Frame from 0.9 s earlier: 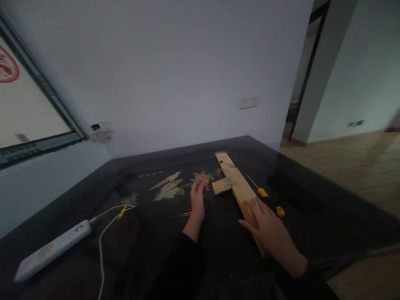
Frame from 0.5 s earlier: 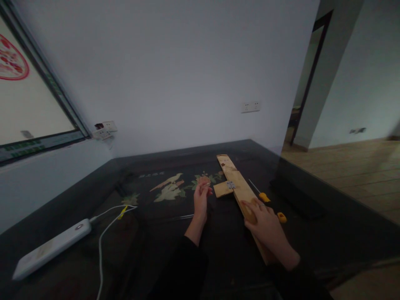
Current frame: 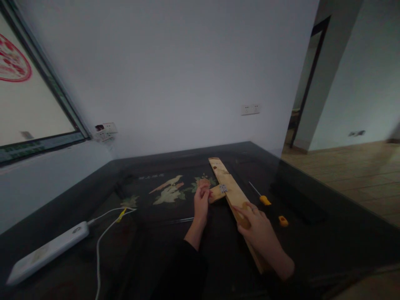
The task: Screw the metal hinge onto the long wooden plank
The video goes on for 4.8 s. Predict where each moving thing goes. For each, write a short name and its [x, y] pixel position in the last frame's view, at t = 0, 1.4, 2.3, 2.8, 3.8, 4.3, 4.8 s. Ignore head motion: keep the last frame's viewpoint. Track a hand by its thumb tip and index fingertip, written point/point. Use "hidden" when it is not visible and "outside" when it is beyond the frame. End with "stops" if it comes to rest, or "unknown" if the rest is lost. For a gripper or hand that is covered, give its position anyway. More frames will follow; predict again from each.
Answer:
long wooden plank: [236, 200] [226, 211] stops
small wooden block: [216, 193] [208, 202] stops
metal hinge: [223, 188] [212, 196] stops
left hand: [209, 189]/[208, 186] [248, 205]/[251, 206] [205, 165]/[209, 174] [166, 160]/[166, 158] [192, 180]/[197, 180] [192, 179]/[197, 181] [195, 178]/[199, 181]
right hand: [243, 224]/[235, 206] [260, 160]/[254, 162] [235, 176]/[235, 179] outside/[182, 294] [207, 195]/[208, 190] stops

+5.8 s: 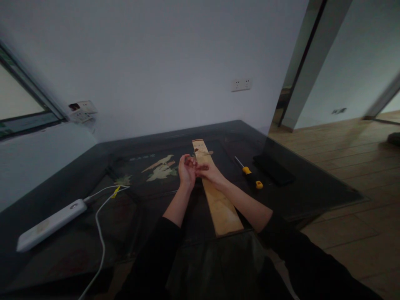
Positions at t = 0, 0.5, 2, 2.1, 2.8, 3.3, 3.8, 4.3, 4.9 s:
yellow and black screwdriver: [248, 172] [248, 172] [228, 169] [227, 169] [226, 169] [229, 173] stops
left hand: [184, 154]/[188, 157] [185, 154]/[188, 156] [196, 168]/[196, 167] stops
right hand: [193, 173]/[196, 169] [193, 175]/[196, 170] [226, 171]/[226, 162] [224, 171]/[225, 161] [221, 168]/[223, 162] [221, 163]/[224, 159] [219, 160]/[219, 157] stops

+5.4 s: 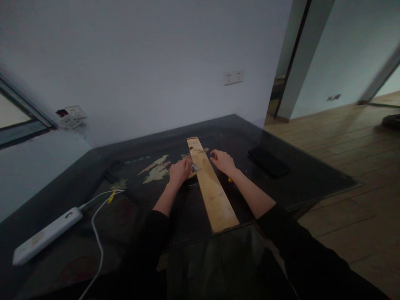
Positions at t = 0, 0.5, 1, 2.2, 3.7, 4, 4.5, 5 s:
right hand: [211, 158]/[211, 155] [211, 159]/[210, 156] [211, 159]/[210, 157] [208, 161]/[207, 159] [197, 171]/[194, 166] stops

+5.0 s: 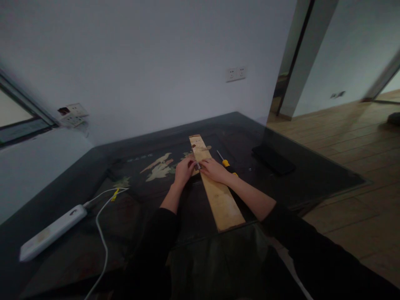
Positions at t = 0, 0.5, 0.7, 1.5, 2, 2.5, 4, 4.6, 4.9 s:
small metal screw: hidden [180, 160] [167, 166] [159, 175] [159, 183] stops
left hand: [195, 163]/[195, 164] [181, 161]/[181, 161] [168, 169]/[169, 169] [157, 177]/[159, 176] [155, 184]/[156, 183] [194, 169]/[196, 167] [195, 169]/[196, 168] [196, 167]/[195, 170] [192, 166]/[194, 167]

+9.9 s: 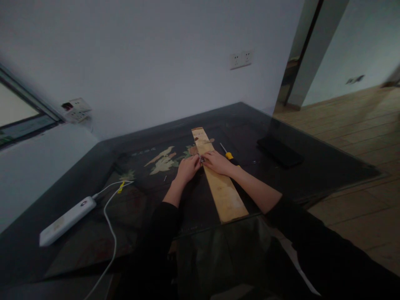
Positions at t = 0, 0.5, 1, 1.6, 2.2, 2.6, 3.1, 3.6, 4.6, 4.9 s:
small metal screw: hidden hidden hidden hidden [197, 157] hidden hidden hidden [182, 157] [158, 168]
left hand: [201, 162]/[200, 163] [200, 162]/[199, 162] [200, 164]/[200, 162] [200, 161]/[200, 161] [198, 161]/[198, 162] [199, 163]/[200, 163] [200, 161]/[200, 162] [199, 163]/[200, 161] [180, 156]/[178, 159] [159, 168]/[156, 168]

